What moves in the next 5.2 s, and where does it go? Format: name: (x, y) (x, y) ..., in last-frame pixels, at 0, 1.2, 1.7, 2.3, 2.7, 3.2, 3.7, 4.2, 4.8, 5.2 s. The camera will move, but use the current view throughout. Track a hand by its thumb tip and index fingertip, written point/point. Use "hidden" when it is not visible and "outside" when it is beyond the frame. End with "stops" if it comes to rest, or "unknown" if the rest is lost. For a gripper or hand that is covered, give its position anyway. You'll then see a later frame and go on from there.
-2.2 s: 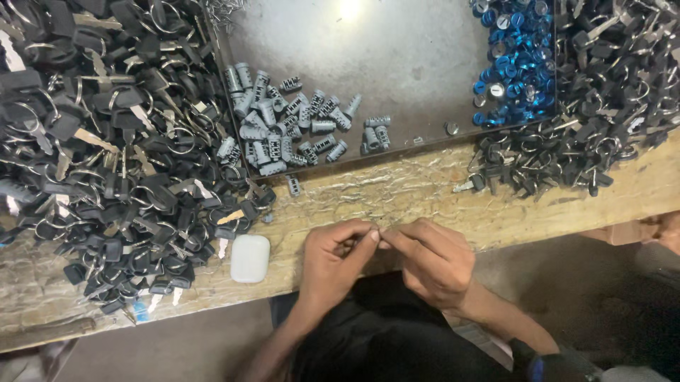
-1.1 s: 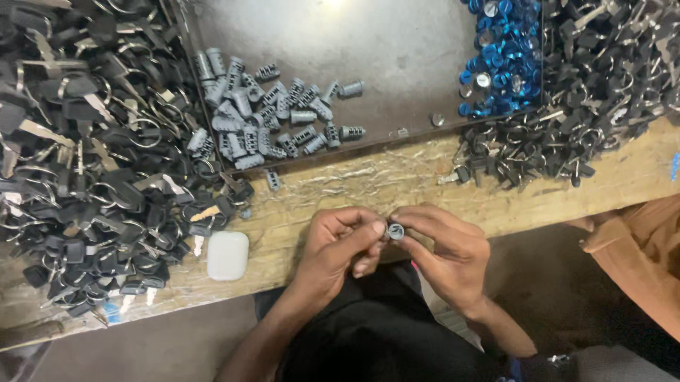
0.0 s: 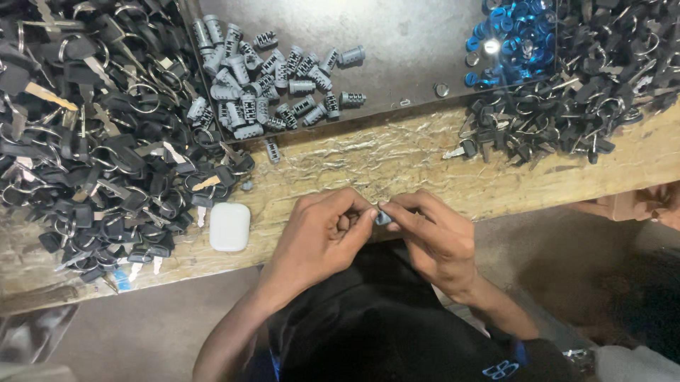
grey lock cylinder: (382, 218) (360, 192) (368, 186) (362, 180) (354, 177) (375, 250) (395, 235) (352, 203) (344, 214) (364, 228)
blue metal lock cap: (441, 90) (441, 90) (416, 41) (422, 59) (416, 53) (379, 237) (395, 232) (353, 200) (346, 213) (365, 226)
black-headed keys on a ring: (465, 150) (465, 150) (465, 150) (465, 150) (465, 150) (465, 150) (465, 150) (457, 154) (390, 219) (384, 225)
left hand: (372, 216)/(365, 217) (357, 189)/(357, 185) (370, 191)/(367, 187) (361, 183)/(363, 178) (352, 169)/(352, 163) (379, 241)/(368, 233) (408, 246)/(414, 235) (354, 204)/(351, 192) (347, 218)/(350, 207) (358, 226)/(360, 212)
right hand: (402, 222)/(384, 203) (445, 114)/(453, 100) (424, 55)/(423, 41) (420, 71)/(432, 57) (422, 58)/(424, 52) (388, 237)/(387, 227) (396, 238)/(406, 230) (442, 165)/(456, 144) (394, 230)/(401, 215) (390, 229)/(389, 209)

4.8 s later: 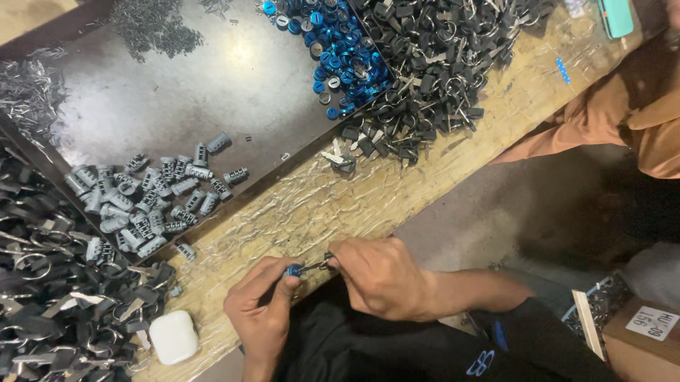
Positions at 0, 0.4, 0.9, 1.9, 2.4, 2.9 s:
grey lock cylinder: (290, 274) (308, 279) hidden hidden hidden hidden
blue metal lock cap: (293, 271) (310, 277) hidden hidden hidden hidden
black-headed keys on a ring: (327, 260) (323, 270) (299, 251) hidden hidden hidden
left hand: (297, 275)/(295, 263) (306, 279)/(300, 266) (309, 259)/(306, 241) (294, 273)/(294, 261) (268, 264)/(278, 261) (273, 256)/(281, 254)
right hand: (339, 267)/(336, 252) (335, 268)/(323, 252) (333, 247)/(313, 238) (288, 268)/(281, 252) (498, 12)/(495, 6) unknown

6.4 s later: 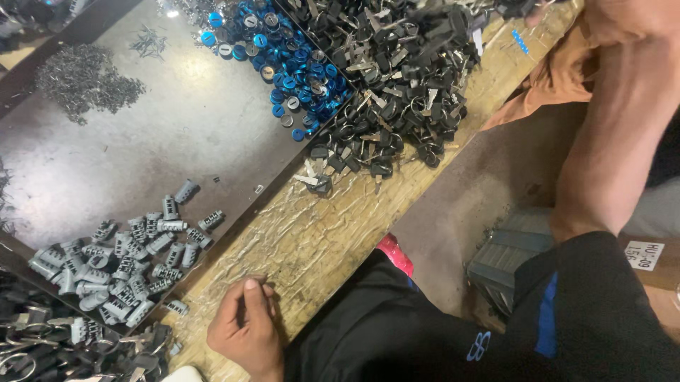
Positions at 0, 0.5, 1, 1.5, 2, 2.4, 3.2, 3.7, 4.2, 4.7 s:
bunch of black-headed keys: hidden (550, 69) (324, 204) stops
black-headed keys on a ring: hidden hidden hidden (349, 242) (296, 259) stops
left hand: (251, 281)/(258, 276) (251, 281)/(260, 277) (256, 281)/(265, 277) (264, 278)/(269, 270) (257, 280)/(263, 275) (273, 273)/(273, 273) (282, 273)/(283, 276) (276, 269)/(278, 270) (284, 285)/(291, 282) (295, 272)/(299, 277)

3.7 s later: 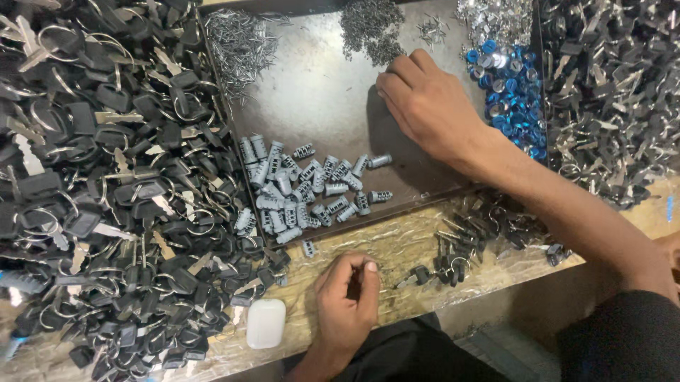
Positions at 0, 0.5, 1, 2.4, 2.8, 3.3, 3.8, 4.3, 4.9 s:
grey lock cylinder: (379, 160) (379, 160) (379, 160) (379, 160) (379, 160) (379, 160) (379, 160) (389, 151) (408, 288)
left hand: (371, 265)/(370, 267) (387, 288)/(391, 288) (394, 282)/(391, 287) (366, 253)/(370, 256) (391, 278)/(399, 276) (392, 291)/(400, 282) (386, 277)/(392, 278) (372, 267)/(378, 275) (387, 285)/(395, 295)
right hand: (385, 103)/(383, 92) (409, 292)/(403, 286) (436, 248)/(435, 238) (437, 193)/(438, 187) (407, 290)/(418, 291) (411, 301)/(423, 301) (416, 293)/(404, 277) (404, 154)/(395, 131) (419, 290)/(422, 282)

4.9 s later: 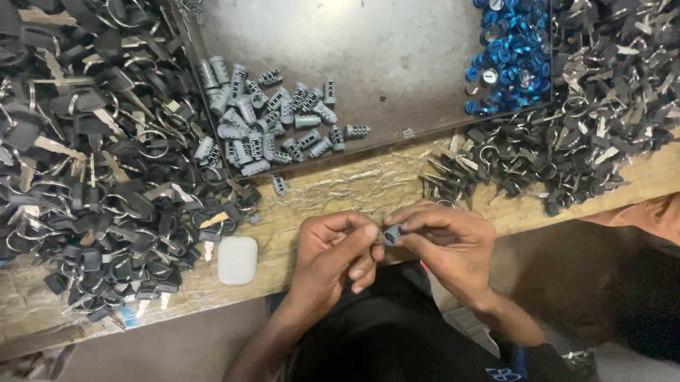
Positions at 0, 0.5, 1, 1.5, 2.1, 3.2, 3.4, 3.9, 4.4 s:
grey lock cylinder: (392, 235) (384, 238) (392, 245) (390, 243) (345, 222) (388, 255) (380, 294) (358, 255) (350, 222)
blue metal lock cap: hidden hidden hidden hidden (506, 1) (393, 250) (385, 283) (362, 252) (355, 219)
black-headed keys on a ring: (402, 218) (402, 218) (402, 218) (402, 218) (402, 218) (402, 218) (402, 218) (402, 218) (385, 227)
left hand: (367, 229)/(375, 240) (371, 235)/(372, 241) (381, 242)/(379, 251) (389, 234)/(384, 226) (339, 219)/(339, 214) (381, 256)/(378, 255) (379, 283)/(374, 273) (364, 249)/(365, 243) (351, 221)/(357, 213)
right hand: (405, 239)/(408, 230) (397, 244)/(398, 233) (400, 248)/(404, 241) (393, 252)/(400, 242) (497, 21)/(505, 3) (393, 256)/(400, 243) (388, 309)/(395, 273) (402, 261)/(393, 241) (396, 228)/(401, 228)

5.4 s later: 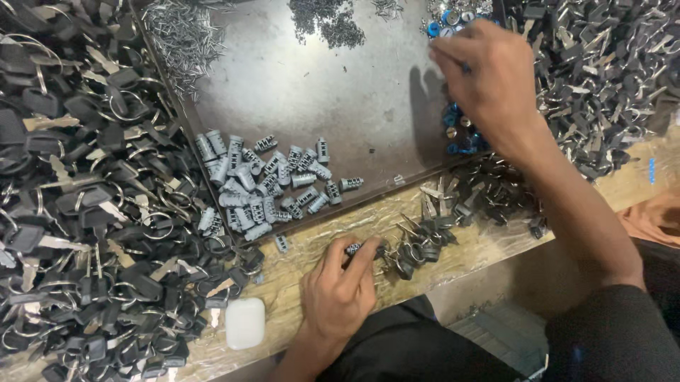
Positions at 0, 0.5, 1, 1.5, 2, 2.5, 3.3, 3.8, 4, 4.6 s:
grey lock cylinder: (355, 248) (354, 231) stops
black-headed keys on a ring: (382, 255) (372, 239) stops
left hand: (368, 260)/(377, 238) (357, 254)/(353, 241) (336, 254)/(342, 248) (324, 252)/(328, 253) (368, 273)/(373, 274) (382, 283)/(381, 288) (365, 260)/(362, 260) (352, 244)/(352, 245) (347, 237)/(347, 237) (346, 234)/(347, 235)
right hand: (436, 59)/(434, 51) (418, 164)/(413, 162) (392, 96)/(374, 90) (372, 57)/(353, 48) (399, 275)/(393, 269) (400, 277)/(393, 272) (403, 52)/(402, 42) (400, 40)/(398, 33) (396, 31)/(402, 28) (381, 46)/(388, 40)

